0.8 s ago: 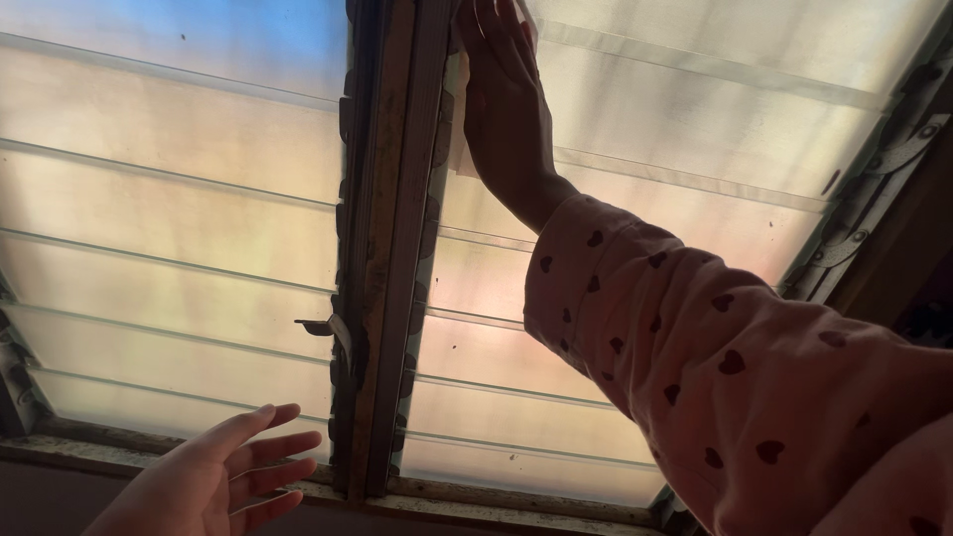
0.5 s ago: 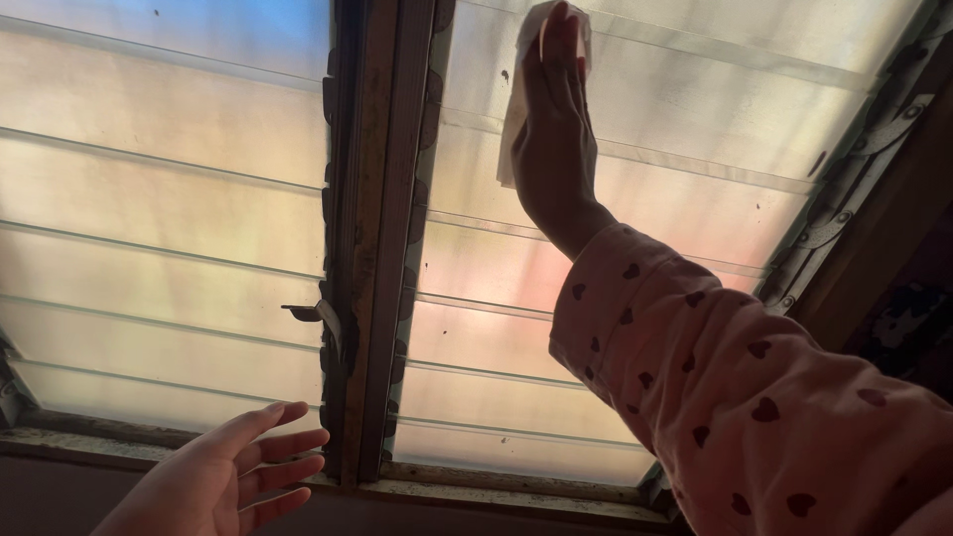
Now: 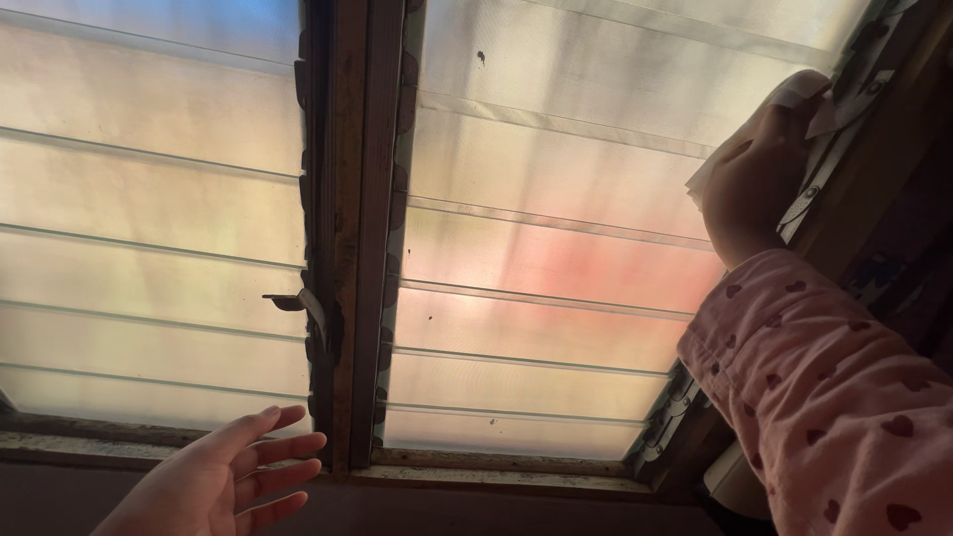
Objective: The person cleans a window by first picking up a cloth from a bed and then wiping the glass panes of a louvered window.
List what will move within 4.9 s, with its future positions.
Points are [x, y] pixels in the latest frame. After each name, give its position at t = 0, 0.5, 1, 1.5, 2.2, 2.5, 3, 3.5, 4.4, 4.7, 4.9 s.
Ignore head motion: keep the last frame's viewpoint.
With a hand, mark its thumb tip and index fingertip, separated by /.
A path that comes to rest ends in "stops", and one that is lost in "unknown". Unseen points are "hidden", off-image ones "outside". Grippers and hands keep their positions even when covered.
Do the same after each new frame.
white cleaning wipe: [771, 137] [734, 161] [518, 72] [462, 101] [675, 134] [771, 147] [655, 275] [571, 360] [532, 395] [505, 398] [496, 381]
left hand: [269, 407]/[294, 423] [281, 410]/[305, 427] [258, 412]/[283, 427] [236, 422]/[265, 437] [259, 428]/[283, 443] [281, 429]/[302, 446] [383, 349]/[401, 366] [562, 327]/[534, 318] [479, 322]/[519, 342] [515, 360]/[518, 333] [481, 341]/[461, 323]
right hand: [750, 129]/[770, 89] [720, 143]/[733, 139] [508, 103]/[495, 37] [457, 119]/[398, 70] [671, 172]/[658, 119] [757, 180]/[758, 134] [675, 236]/[653, 213] [606, 323]/[571, 322] [604, 385]/[561, 382] [530, 326]/[502, 338] [507, 318]/[491, 326]

